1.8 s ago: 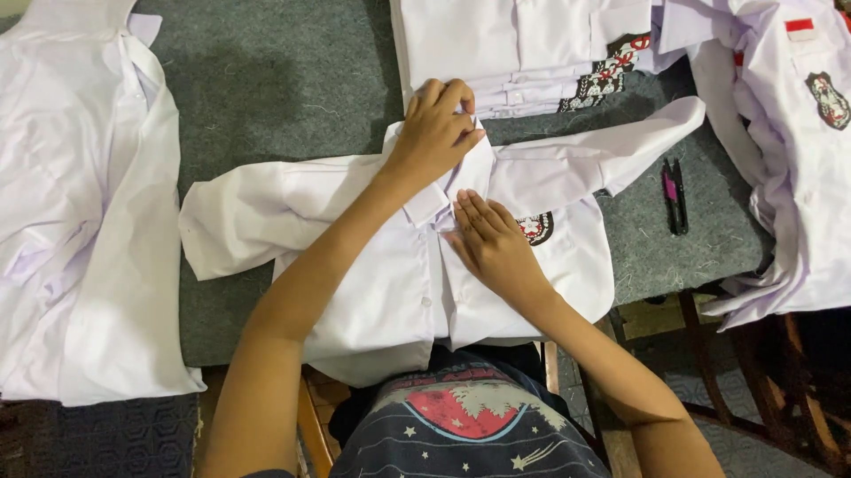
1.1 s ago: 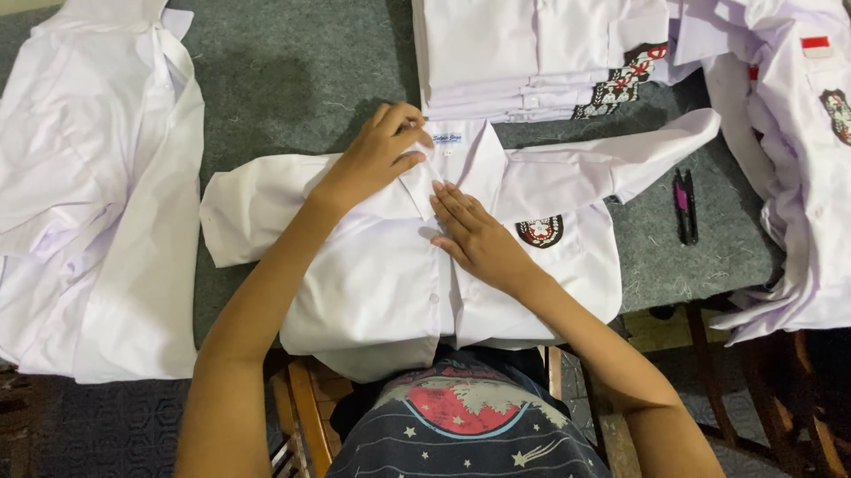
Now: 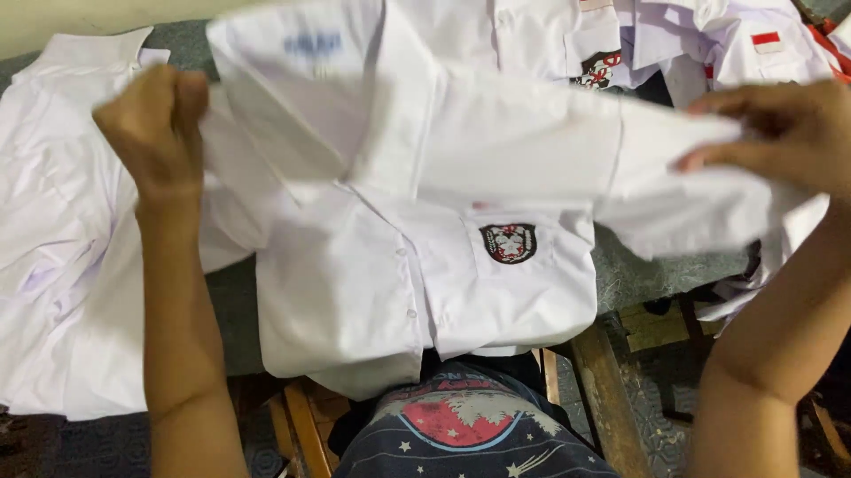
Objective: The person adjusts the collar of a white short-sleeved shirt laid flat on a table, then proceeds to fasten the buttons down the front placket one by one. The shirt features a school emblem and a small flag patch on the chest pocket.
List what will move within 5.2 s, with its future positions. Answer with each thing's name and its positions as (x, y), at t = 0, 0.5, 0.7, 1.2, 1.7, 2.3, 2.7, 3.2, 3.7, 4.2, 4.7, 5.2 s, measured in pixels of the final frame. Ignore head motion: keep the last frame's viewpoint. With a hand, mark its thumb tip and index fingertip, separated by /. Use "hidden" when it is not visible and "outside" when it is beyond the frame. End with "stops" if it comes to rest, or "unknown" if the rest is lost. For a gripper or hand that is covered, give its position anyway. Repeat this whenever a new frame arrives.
white short-sleeved school shirt: (406, 219) (398, 211) (402, 208) (407, 213) (402, 218) (387, 219) (374, 214) (383, 212) (351, 209) (342, 208) (338, 213) (336, 215)
left hand: (191, 74)/(170, 124) (302, 60)/(288, 70) (316, 37)/(320, 37) (510, 101)/(539, 62) (489, 104)/(515, 64) (102, 210)/(115, 219) (163, 252)/(155, 230) (178, 253)/(194, 263) (150, 249)/(135, 286) (99, 223)/(120, 202) (57, 223)/(67, 224) (71, 222)/(83, 227)
right hand: (695, 172)/(692, 115) (652, 80)/(659, 74) (684, 97)/(668, 133) (675, 123)/(631, 105) (654, 130)/(715, 91) (282, 206)/(266, 198) (151, 178)/(144, 163) (149, 166)/(146, 161) (121, 156)/(119, 155) (101, 199)/(80, 210) (93, 181)/(75, 186) (104, 195)/(94, 197)

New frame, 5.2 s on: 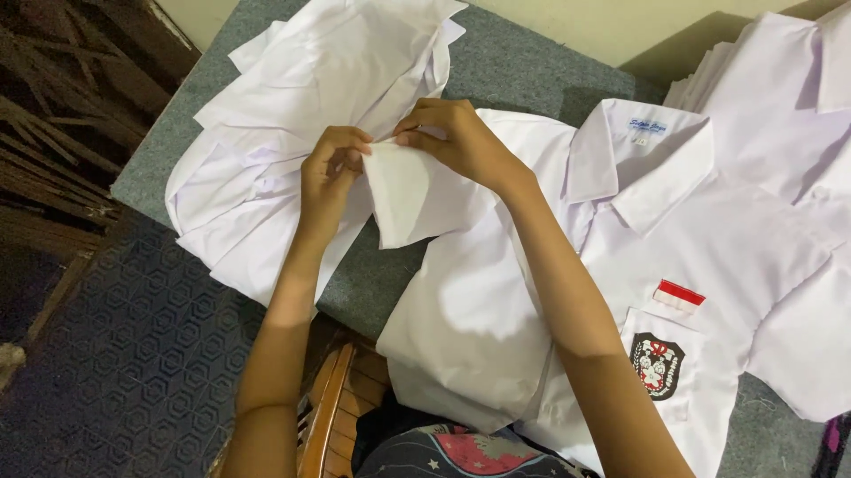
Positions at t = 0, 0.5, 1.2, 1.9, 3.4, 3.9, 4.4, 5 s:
white short-sleeved school shirt: (574, 279) (572, 279) (572, 281) (572, 277) (588, 295) (589, 296) (636, 293) (621, 292)
left hand: (363, 147)/(368, 156) (359, 139)/(363, 140) (394, 200)/(395, 201) (372, 199)/(359, 213) (512, 234)/(540, 202) (507, 134)/(499, 102) (569, 73)/(539, 70) (642, 169)/(664, 128)
right hand: (400, 141)/(392, 137) (393, 136)/(388, 130) (451, 67)/(454, 97) (462, 96)/(446, 93) (652, 318)/(648, 288) (832, 263)/outside outside (641, 253)/(631, 227)

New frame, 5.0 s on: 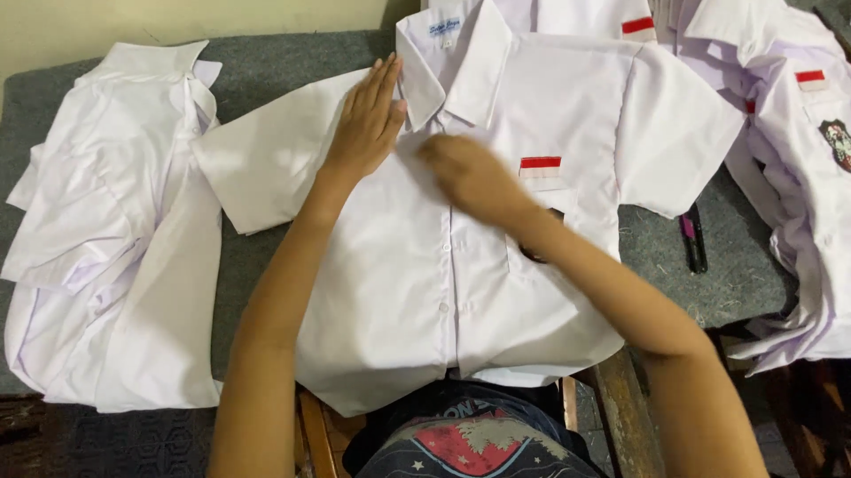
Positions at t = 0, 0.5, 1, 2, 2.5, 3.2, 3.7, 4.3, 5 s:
left hand: (402, 104)/(398, 61) (392, 111)/(396, 73) (391, 109)/(394, 71) (617, 196)/(641, 155) (615, 196)/(638, 153) (546, 196)/(559, 184) (441, 181)/(435, 182) (439, 184)/(432, 184) (438, 183)/(436, 176)
right hand: (443, 172)/(422, 155) (403, 171)/(400, 155) (423, 187)/(431, 188) (625, 196)/(635, 158) (623, 202)/(633, 168) (600, 180)/(592, 169) (450, 196)/(461, 192) (452, 196)/(464, 190) (456, 191)/(464, 189)

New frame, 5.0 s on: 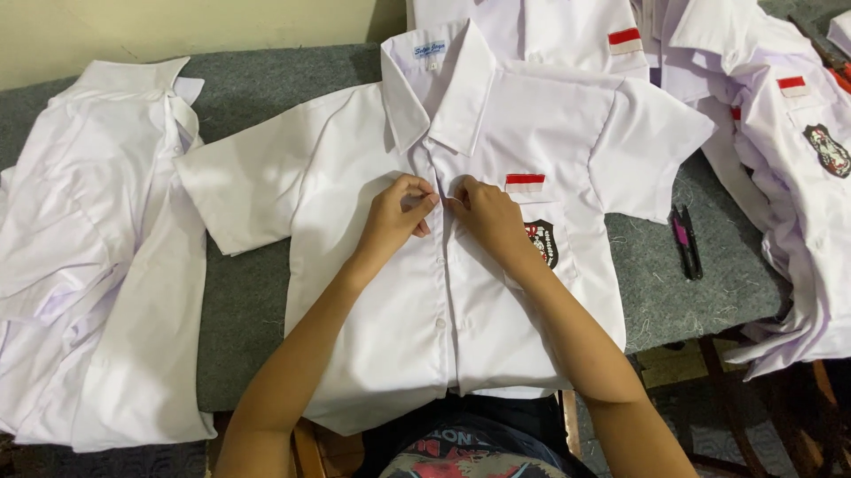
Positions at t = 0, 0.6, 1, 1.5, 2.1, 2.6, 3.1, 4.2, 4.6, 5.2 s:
left hand: (435, 198)/(431, 191) (435, 199)/(436, 189) (435, 198)/(437, 188) (437, 200)/(431, 190) (425, 195)/(430, 187) (422, 194)/(430, 185) (431, 187)/(446, 178) (437, 187)/(435, 190) (433, 187)/(435, 188) (431, 186)/(429, 195)
right hand: (452, 206)/(460, 203) (447, 211)/(451, 205) (444, 209)/(449, 204) (444, 202)/(444, 196) (438, 206)/(445, 194) (437, 202)/(447, 195) stops

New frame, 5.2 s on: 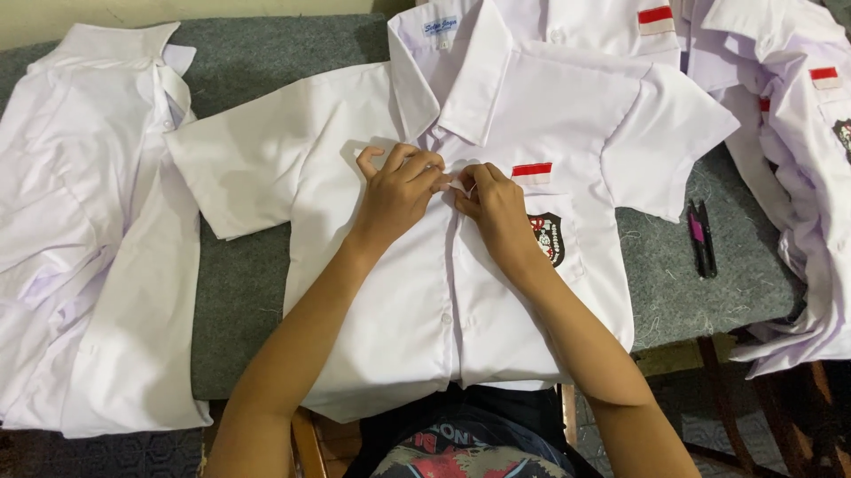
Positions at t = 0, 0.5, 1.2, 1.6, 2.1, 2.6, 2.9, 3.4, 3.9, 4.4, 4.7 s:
left hand: (439, 175)/(437, 184) (446, 173)/(443, 178) (447, 175)/(442, 179) (449, 187)/(432, 201) (443, 192)/(433, 196) (443, 192)/(431, 195) (433, 194)/(426, 189) (476, 94)/(453, 95) (477, 73)/(452, 75) (436, 251)/(431, 251) (440, 255)/(449, 246)
right hand: (458, 195)/(462, 184) (458, 185)/(461, 176) (459, 194)/(457, 192) (458, 193)/(459, 196) (454, 197)/(456, 201) (458, 194)/(456, 198) (463, 192)/(463, 197) (439, 236)/(459, 237) (437, 242)/(455, 240) (444, 268)/(464, 253) (462, 265)/(472, 259)

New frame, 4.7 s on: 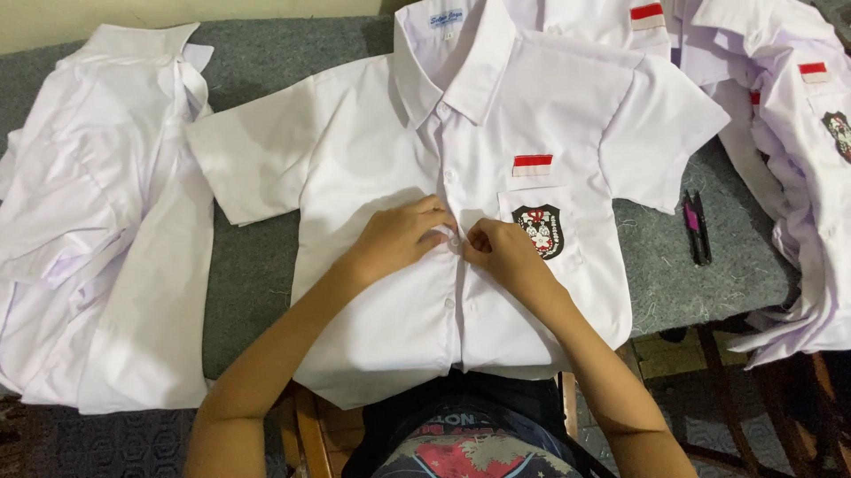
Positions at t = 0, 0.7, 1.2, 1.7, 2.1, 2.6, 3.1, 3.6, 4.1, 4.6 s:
left hand: (442, 237)/(451, 230) (454, 242)/(446, 228) (458, 237)/(452, 228) (458, 238)/(458, 227) (457, 243)/(454, 225) (458, 234)/(456, 224) (463, 214)/(452, 225) (458, 215)/(449, 228) (436, 209)/(441, 229) (448, 207)/(446, 233)

